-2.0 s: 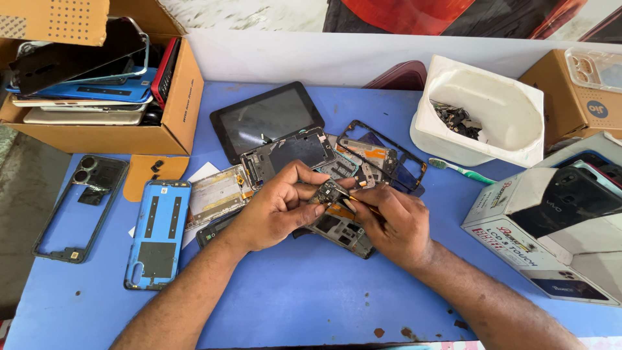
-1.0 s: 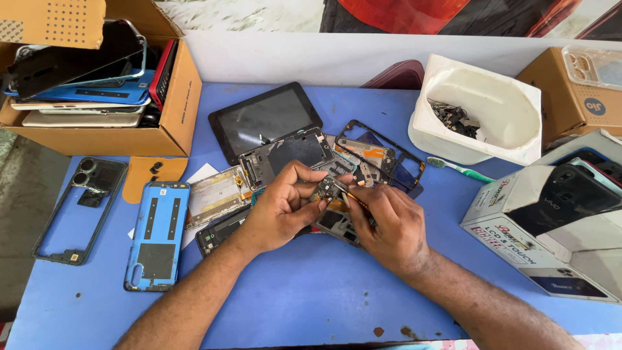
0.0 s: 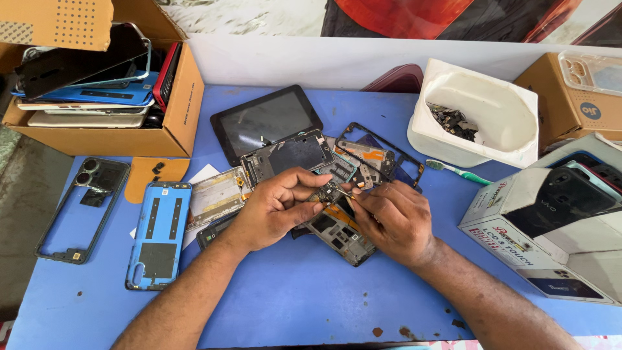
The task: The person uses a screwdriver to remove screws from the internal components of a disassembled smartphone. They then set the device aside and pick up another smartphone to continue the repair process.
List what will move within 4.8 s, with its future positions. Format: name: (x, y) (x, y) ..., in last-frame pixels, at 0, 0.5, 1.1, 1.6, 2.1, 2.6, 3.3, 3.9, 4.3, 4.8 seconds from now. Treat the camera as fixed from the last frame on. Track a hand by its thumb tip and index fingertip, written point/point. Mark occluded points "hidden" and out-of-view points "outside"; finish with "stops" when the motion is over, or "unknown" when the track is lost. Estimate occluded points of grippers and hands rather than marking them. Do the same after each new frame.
grey phone chassis with orange flex cable: (339, 227) (334, 222) (317, 219) (316, 222) (309, 223) (308, 221) (308, 228) (301, 227) stops
gold precision screwdriver: (353, 198) (356, 197) (369, 205) (349, 203) (351, 207) (343, 192) (356, 208) (360, 212) (346, 207) (359, 211)
left hand: (319, 207)/(327, 182) (319, 201)/(323, 175) (314, 197)/(324, 168) (315, 193)/(317, 169) (311, 187)/(316, 163) (319, 193)/(320, 162) (298, 178)/(332, 176) (301, 180)/(335, 185) (303, 182)/(337, 183) (307, 183)/(338, 186)
right hand: (353, 202)/(360, 199) (352, 201)/(362, 196) (357, 199)/(365, 191) (351, 207)/(355, 197) (352, 209)/(357, 199) (353, 203)/(353, 193) (343, 209)/(353, 197) (344, 213)/(357, 197) (342, 215)/(357, 205) (346, 212)/(356, 205)

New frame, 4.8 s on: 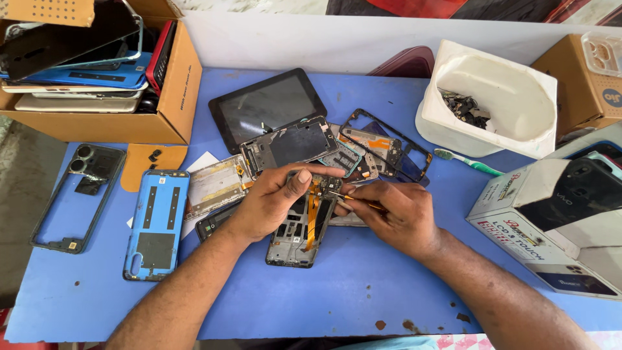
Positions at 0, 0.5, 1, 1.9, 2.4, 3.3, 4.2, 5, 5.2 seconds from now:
grey phone chassis with orange flex cable: (301, 222) (299, 216) (289, 209) (276, 201) (281, 198) (261, 192) (306, 208) (308, 203) (308, 201)
gold precision screwdriver: (363, 201) (349, 196) (347, 205) (342, 193) (384, 203) (357, 214) (346, 224) (348, 214) (347, 210)
left hand: (308, 173)/(340, 175) (299, 161)/(330, 163) (280, 156)/(315, 153) (252, 150)/(291, 140) (237, 165)/(301, 143) (229, 215)/(283, 146) (285, 241)/(335, 179) (315, 206)/(336, 174) (314, 204)/(336, 173)
right hand: (349, 203)/(359, 196) (343, 201)/(357, 194) (342, 207)/(350, 199) (358, 203)/(343, 196) (359, 215)/(375, 198) (358, 213)/(360, 200) (345, 229)/(349, 209) (352, 218)/(353, 199) (353, 215)/(354, 197)

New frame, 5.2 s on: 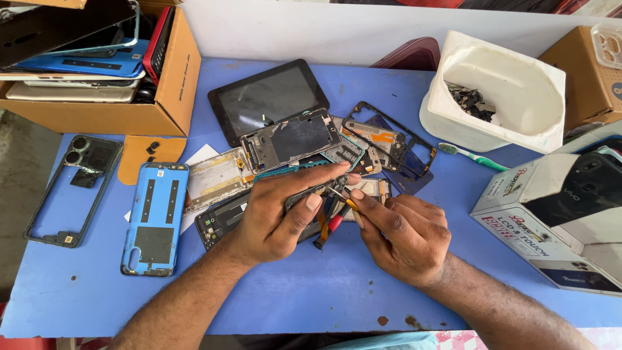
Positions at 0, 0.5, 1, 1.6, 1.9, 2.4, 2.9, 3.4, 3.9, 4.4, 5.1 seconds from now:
gold precision screwdriver: (352, 204) (352, 203) (352, 202) (351, 199) (351, 199) (349, 198) (354, 204) (357, 207) (354, 205) (362, 209) (363, 209)
right hand: (357, 209)/(359, 191) (355, 207)/(357, 189) (359, 205)/(359, 188) (356, 205)/(358, 186) (357, 204)/(357, 187) (356, 204)/(356, 187) (360, 210)/(361, 193) (359, 215)/(362, 197) (364, 211)/(363, 201) (359, 217)/(369, 202) (357, 217)/(372, 204)

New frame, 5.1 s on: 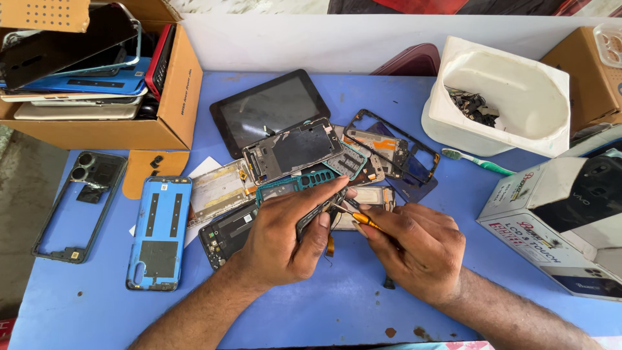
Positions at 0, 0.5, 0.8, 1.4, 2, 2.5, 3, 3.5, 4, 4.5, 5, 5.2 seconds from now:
grey phone chassis with orange flex cable: (320, 211) (319, 211) (318, 213) (320, 216) (318, 246) (319, 246) (319, 246) (320, 248) (318, 246) (318, 245) (314, 245) (315, 249)
gold precision screwdriver: (364, 220) (362, 220) (358, 220) (370, 223) (375, 230) (360, 222) (359, 224) (368, 227) (363, 225) (379, 232) (409, 203) (439, 211)
left hand: (329, 215)/(342, 179) (329, 216)/(342, 177) (330, 216)/(343, 180) (330, 216)/(346, 182) (326, 215)/(348, 192) (327, 216)/(349, 193) (326, 219)/(349, 194) (330, 221)/(352, 199) (328, 219)/(348, 194) (328, 217)/(351, 192) stops
right hand: (359, 227)/(372, 214) (359, 226)/(373, 215) (362, 223)/(371, 216) (364, 226)/(370, 228) (366, 222)/(361, 229) (365, 224)/(370, 227) (360, 227)/(367, 213) (362, 228)/(383, 220) (357, 231)/(375, 218) (364, 228)/(371, 232) (404, 221)/(390, 216) (403, 230)/(402, 206)

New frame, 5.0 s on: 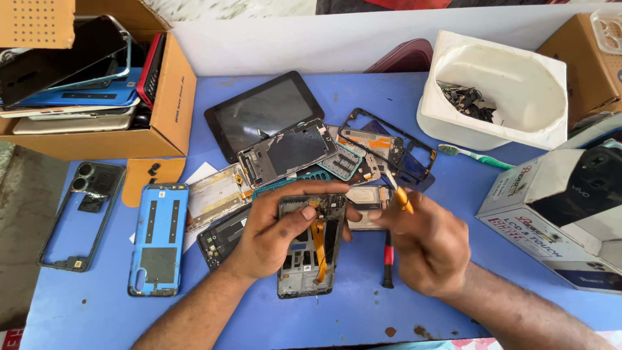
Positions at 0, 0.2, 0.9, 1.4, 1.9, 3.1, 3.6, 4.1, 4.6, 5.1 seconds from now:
grey phone chassis with orange flex cable: (309, 246) (311, 249) (327, 255) (324, 251) (325, 254) (324, 258) (321, 258) stops
gold precision screwdriver: (403, 200) (432, 207) (385, 162) (391, 169) (391, 173) (374, 178) (353, 182) (345, 186) (344, 187) (341, 189)
left hand: (314, 209)/(342, 188) (316, 213)/(344, 189) (341, 216)/(350, 208) (338, 213)/(346, 206) (337, 218)/(346, 210) (333, 216)/(345, 211) (332, 213)/(343, 208) (329, 209)/(338, 204) (329, 210)/(337, 205) (328, 209)/(334, 209)
right hand: (399, 218)/(384, 214) (398, 228)/(396, 203) (387, 173)/(426, 113) (390, 179)/(426, 135) (387, 188)/(419, 137) (370, 193)/(393, 145) (341, 198)/(349, 154) (342, 195)/(342, 158) (346, 194)/(345, 167) (350, 194)/(342, 177)

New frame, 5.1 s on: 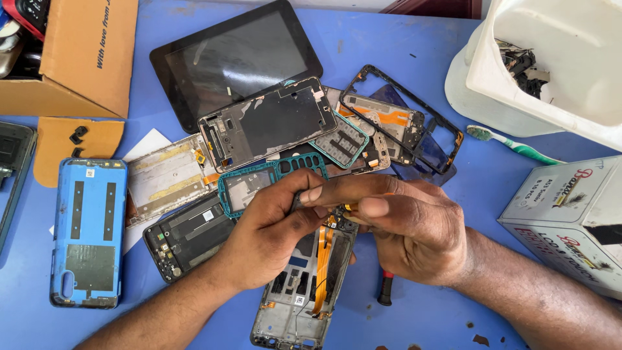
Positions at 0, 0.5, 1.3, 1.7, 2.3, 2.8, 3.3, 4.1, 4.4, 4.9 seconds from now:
grey phone chassis with orange flex cable: (306, 274) (309, 281) (313, 284) (314, 284) (311, 265) (308, 260) stops
gold precision screwdriver: (351, 207) (412, 187) (397, 157) (398, 155) (416, 155) (410, 182) (408, 187) (411, 185) (397, 190) (377, 200)
left hand: (323, 209)/(331, 208) (329, 227)/(346, 216) (324, 241)/(347, 235) (324, 241)/(344, 233) (322, 215)/(341, 206) (324, 201)/(335, 192) (326, 202)/(335, 192) (325, 203)/(337, 194) (324, 200)/(336, 192) (322, 199)/(332, 189)
right hand: (360, 205)/(359, 199) (412, 181)/(461, 123) (406, 165)/(430, 89) (403, 163)/(431, 88) (415, 162)/(480, 102) (392, 184)/(465, 136) (394, 189)/(461, 140) (397, 188)/(471, 145) (390, 190)/(466, 148) (369, 208)/(422, 174)

